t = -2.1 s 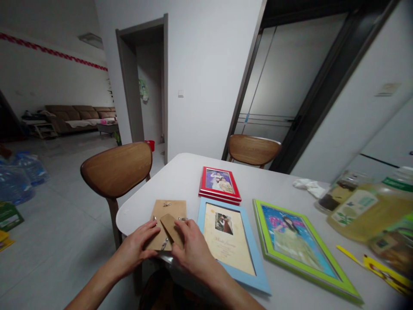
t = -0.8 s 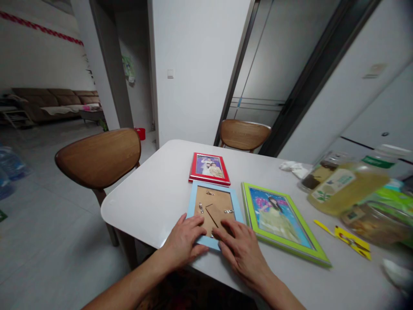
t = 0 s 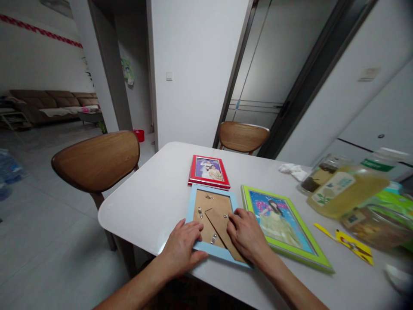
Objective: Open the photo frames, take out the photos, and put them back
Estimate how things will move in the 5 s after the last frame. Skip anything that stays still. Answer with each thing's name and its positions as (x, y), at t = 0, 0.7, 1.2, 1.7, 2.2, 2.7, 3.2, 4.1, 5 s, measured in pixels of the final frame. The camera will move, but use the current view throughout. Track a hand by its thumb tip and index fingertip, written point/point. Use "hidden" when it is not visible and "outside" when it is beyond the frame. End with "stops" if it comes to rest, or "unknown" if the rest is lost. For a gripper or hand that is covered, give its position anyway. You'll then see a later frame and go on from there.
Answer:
light blue photo frame: (214, 220) (213, 220) (213, 225) (211, 222) (220, 205) (282, 210) (278, 217) (281, 222) (281, 222)
brown backing board of the blue frame: (214, 220) (215, 213) (211, 224) (209, 220) (224, 192) hidden hidden hidden hidden
red photo frame (purple wedding portrait): (210, 171) (210, 171) (210, 171) (210, 171) (210, 171) (210, 171) (210, 171) (205, 188) (207, 223)
purple wedding photo with cream insert sheet: (210, 170) (210, 170) (210, 170) (210, 170) (210, 170) (210, 170) (210, 170) (205, 187) hidden
left hand: (205, 258)/(204, 244) (205, 256)/(202, 245) (204, 259)/(203, 245) (206, 262)/(203, 243) (207, 231)/(204, 232) (264, 221)/(248, 199) (246, 226)/(239, 206) (199, 196)/(199, 192) (204, 264)/(205, 236)
right hand: (229, 220)/(228, 221) (201, 217)/(194, 217) (209, 197)/(208, 199) (208, 191)/(210, 195) (228, 210)/(218, 212) (299, 210)/(293, 205) (297, 211)/(297, 207) (201, 207)/(196, 199) (230, 223)/(226, 214)

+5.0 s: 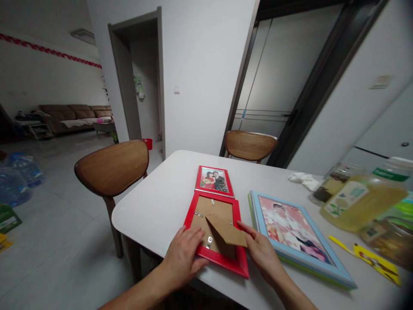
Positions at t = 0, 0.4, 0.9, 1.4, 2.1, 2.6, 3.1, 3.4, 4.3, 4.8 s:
brown backing board of the purple portrait's frame: (215, 227) (216, 225) (210, 222) (206, 221) (203, 219) (204, 216) (207, 217) (207, 219) (163, 211) (152, 209)
left hand: (211, 267)/(213, 240) (208, 259)/(202, 230) (210, 260)/(202, 244) (209, 262)/(199, 246) (209, 262)/(200, 247) (209, 263)/(200, 243) (208, 263)/(202, 234) (208, 261)/(201, 222) (155, 207)/(156, 205) (216, 256)/(208, 221)
right hand: (238, 229)/(234, 221) (233, 235)/(230, 221) (232, 225)/(226, 220) (217, 215)/(215, 212) (211, 204)/(210, 202) (215, 239)/(207, 229) (211, 235)/(210, 225) (216, 228)/(213, 216) (235, 231)/(234, 217) (233, 221)/(238, 204)

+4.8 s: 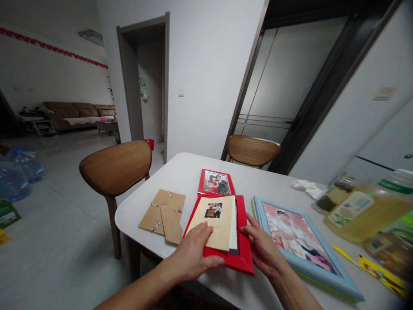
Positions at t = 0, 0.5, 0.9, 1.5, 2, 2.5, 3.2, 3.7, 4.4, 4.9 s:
brown backing board of the purple portrait's frame: (164, 214) (164, 214) (164, 214) (164, 214) (164, 214) (164, 214) (164, 214) (164, 214) (162, 213) (176, 205)
purple wedding photo with cream insert sheet: (214, 222) (200, 210) (185, 218) (189, 220) (192, 215) (223, 214) (218, 228) stops
left hand: (221, 261)/(212, 224) (196, 215)/(200, 194) (167, 223)/(164, 206) (171, 215)/(166, 204) (186, 216)/(191, 206) (235, 254)/(231, 223) (209, 252)/(202, 229) (212, 254)/(207, 235) (156, 235)/(153, 215) (177, 236)/(174, 211)
right hand: (239, 225)/(242, 209) (237, 222)/(245, 207) (240, 235)/(239, 224) (210, 233)/(205, 224) (203, 232)/(201, 223) (238, 218)/(229, 210) (234, 221)/(226, 217) (234, 227)/(235, 227) (172, 230)/(176, 218) (194, 222)/(193, 207)

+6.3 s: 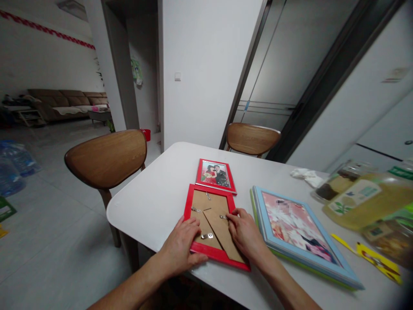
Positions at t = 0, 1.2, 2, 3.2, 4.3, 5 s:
red photo frame (purple wedding portrait): (212, 220) (211, 220) (210, 222) (211, 222) (306, 223) (285, 206)
purple wedding photo with cream insert sheet: hidden hidden hidden hidden (312, 223) (287, 205)
left hand: (205, 263)/(202, 234) (207, 263)/(203, 229) (205, 261)/(201, 238) (205, 261)/(200, 231) (283, 228)/(276, 209) (260, 225)/(260, 194)
right hand: (229, 218)/(224, 217) (212, 248)/(201, 245) (196, 207)/(196, 211) (220, 190)/(218, 190) (327, 222)/(322, 229) (317, 225)/(314, 222)

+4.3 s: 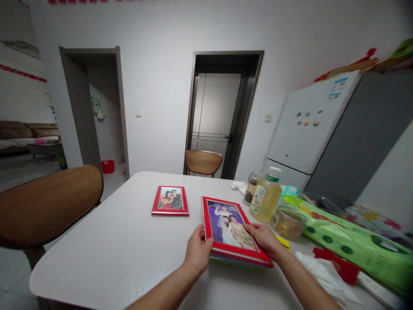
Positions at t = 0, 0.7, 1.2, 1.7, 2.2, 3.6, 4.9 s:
red photo frame (purple wedding portrait): (231, 228) (222, 218) (219, 213) stops
purple wedding photo with cream insert sheet: (231, 227) (222, 217) (219, 212) stops
red photo frame (red-dress couple portrait): (171, 200) (171, 200) (167, 206) (158, 261) (147, 234) (163, 249) (162, 249)
brown backing board of the red-dress portrait's frame: hidden hidden hidden hidden (146, 231) (164, 248) (162, 249)
photo of couple in red dress and dark suit: (171, 199) (171, 199) (167, 205) (158, 260) hidden hidden hidden
left hand: (214, 237)/(210, 222) (205, 240)/(202, 212) (170, 233)/(167, 217) unknown
right hand: (243, 223)/(242, 231) (242, 228)/(244, 226) (251, 225)/(252, 221) (184, 258)/(183, 243) (152, 253)/(156, 236) (172, 244)/(168, 239) (160, 226)/(159, 221)

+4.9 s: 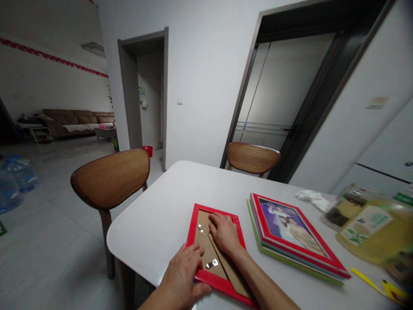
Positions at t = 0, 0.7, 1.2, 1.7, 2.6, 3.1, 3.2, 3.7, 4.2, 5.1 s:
red photo frame (red-dress couple portrait): (216, 248) (216, 246) (220, 250) (217, 247) (220, 251) (221, 253) (221, 253) (224, 250) (223, 255) (223, 255)
brown backing board of the red-dress portrait's frame: (213, 247) (216, 244) (197, 232) (166, 235) (158, 233) stops
photo of couple in red dress and dark suit: hidden hidden (226, 237) (217, 246) (185, 231) (193, 239) (193, 239) (195, 236) (197, 209) (224, 245)
left hand: (209, 293)/(207, 264) (208, 290)/(204, 254) (181, 229)/(179, 218) (157, 230)/(156, 213) (169, 231)/(167, 217) (172, 248)/(175, 234) (176, 256)/(183, 239) (186, 254)/(198, 241) (183, 220)/(186, 215) (209, 276)/(207, 248)
right hand: (212, 222)/(209, 216) (225, 257)/(221, 236) (219, 246)/(217, 229) (243, 249)/(243, 234) (245, 248)/(247, 236) (247, 250)/(248, 243) (249, 250)/(249, 243) (250, 254)/(247, 246) (229, 244)/(222, 236) (238, 235)/(230, 228)

